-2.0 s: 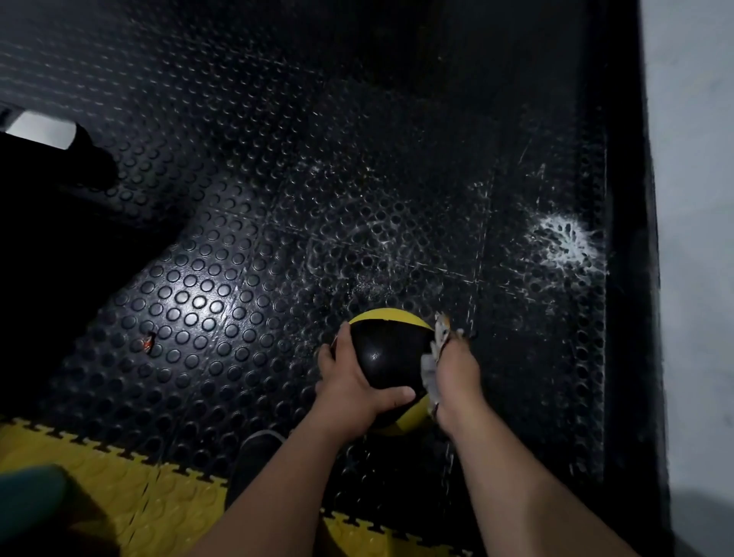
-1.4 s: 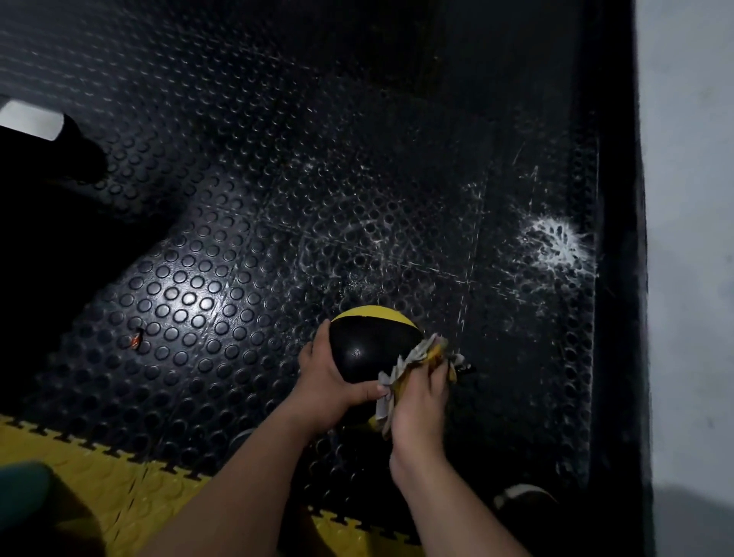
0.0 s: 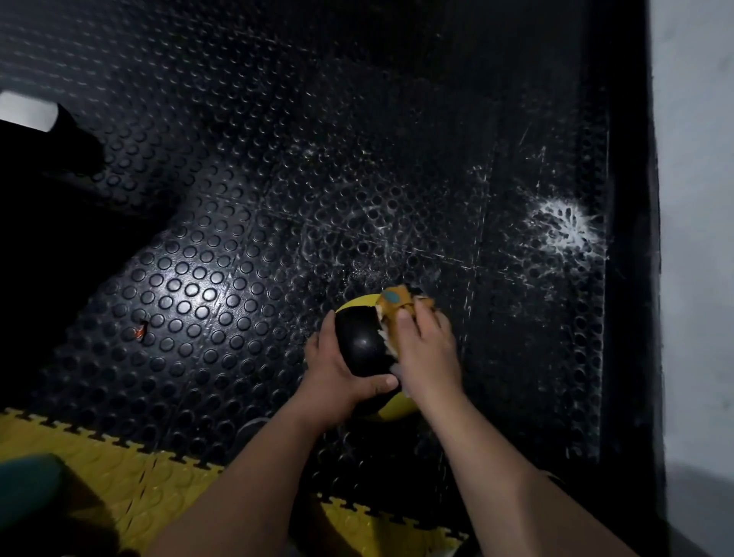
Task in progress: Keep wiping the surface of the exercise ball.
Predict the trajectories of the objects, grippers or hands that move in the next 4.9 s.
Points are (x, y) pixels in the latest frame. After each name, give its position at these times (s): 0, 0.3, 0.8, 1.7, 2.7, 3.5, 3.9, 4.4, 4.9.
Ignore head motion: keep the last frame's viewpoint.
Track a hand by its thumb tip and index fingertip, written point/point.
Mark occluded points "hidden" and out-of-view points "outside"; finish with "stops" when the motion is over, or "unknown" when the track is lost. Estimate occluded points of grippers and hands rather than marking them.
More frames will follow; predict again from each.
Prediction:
yellow and black medicine ball: (374, 354) (381, 359) (390, 357) (394, 367) (406, 368) (393, 362) (388, 353) (387, 351) (371, 343)
orange and grey cleaning mop pad: (396, 319) (429, 343) (434, 349) (400, 318) (406, 316) (413, 317) (420, 339) (443, 349) (415, 359)
left hand: (394, 383)/(334, 309) (393, 399)/(339, 316) (414, 400)/(353, 304) (410, 408)/(356, 311) (430, 411)/(353, 319) (412, 404)/(342, 317) (413, 392)/(340, 316) (399, 383)/(346, 317) (375, 358)/(343, 309)
right hand: (404, 307)/(406, 295) (424, 308)/(407, 323) (450, 310)/(428, 322) (401, 304)/(398, 302) (396, 300)/(394, 306) (422, 306)/(409, 311) (431, 338)/(435, 317) (454, 336)/(430, 338) (435, 332)/(423, 321)

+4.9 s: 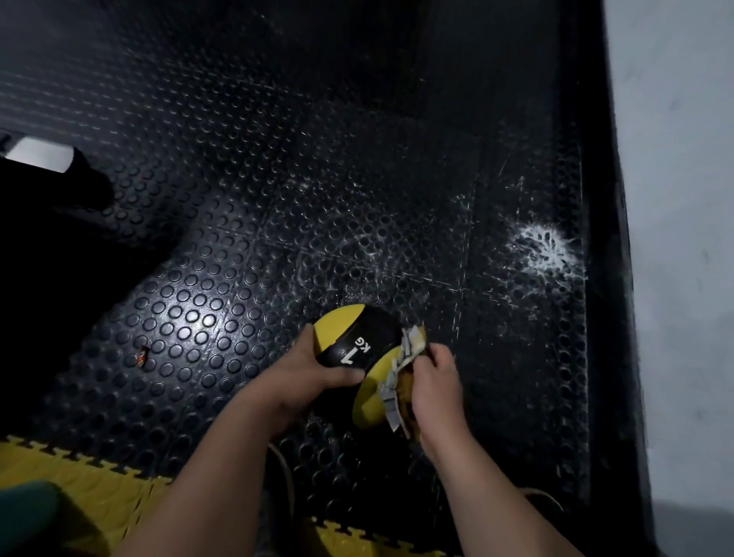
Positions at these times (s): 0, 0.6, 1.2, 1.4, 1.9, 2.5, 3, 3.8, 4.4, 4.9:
yellow and black medicine ball: (361, 363) (349, 369) (363, 367) (369, 365) (366, 367) (361, 369) (372, 377) (377, 384) (374, 374) (372, 368)
orange and grey cleaning mop pad: (403, 377) (400, 372) (421, 375) (407, 378) (408, 355) (367, 330) (401, 342) (375, 335) (430, 376) (424, 384)
left hand: (364, 376)/(335, 331) (362, 367)/(314, 332) (359, 401)/(332, 338) (395, 382)/(340, 322) (389, 390)/(322, 330) (386, 395)/(321, 334) (391, 409)/(326, 337) (401, 423)/(335, 342) (389, 404)/(327, 333) (387, 385)/(324, 329)
right hand: (420, 351)/(409, 341) (415, 344)/(389, 356) (437, 353)/(422, 343) (421, 363)/(419, 344) (422, 328)/(410, 328) (379, 317)/(374, 318) (387, 309)/(390, 330) (352, 318)/(365, 326) (435, 356)/(413, 357) (433, 358)/(412, 371)

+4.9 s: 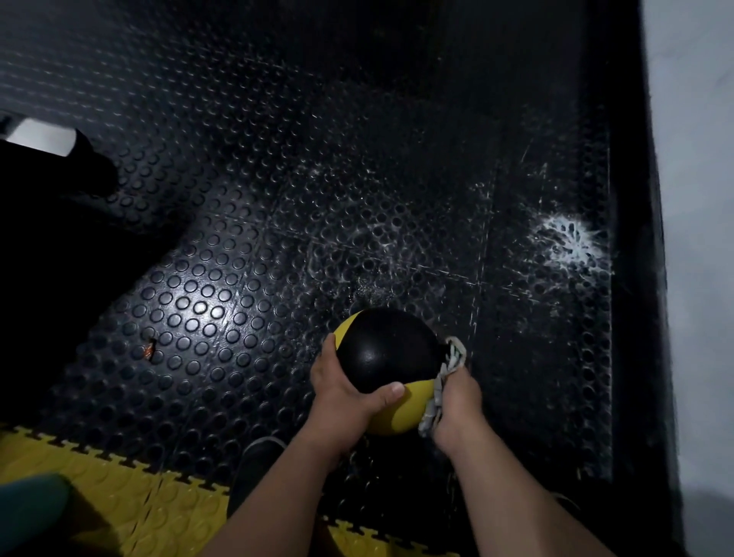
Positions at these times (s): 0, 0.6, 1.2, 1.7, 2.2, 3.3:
yellow and black medicine ball: (389, 368) (362, 356) (380, 360) (382, 365) (383, 369) (388, 365)
orange and grey cleaning mop pad: (443, 384) (408, 354) (419, 357) (431, 356) (392, 324) (471, 402)
left hand: (406, 387)/(338, 325) (367, 363)/(327, 329) (407, 356)/(357, 309) (405, 371)/(339, 318) (399, 376)/(342, 323) (398, 370)/(343, 321)
right hand: (452, 357)/(430, 370) (423, 330)/(423, 326) (435, 331)/(429, 322) (433, 317)/(415, 321) (397, 306)/(391, 308) (487, 369)/(471, 372)

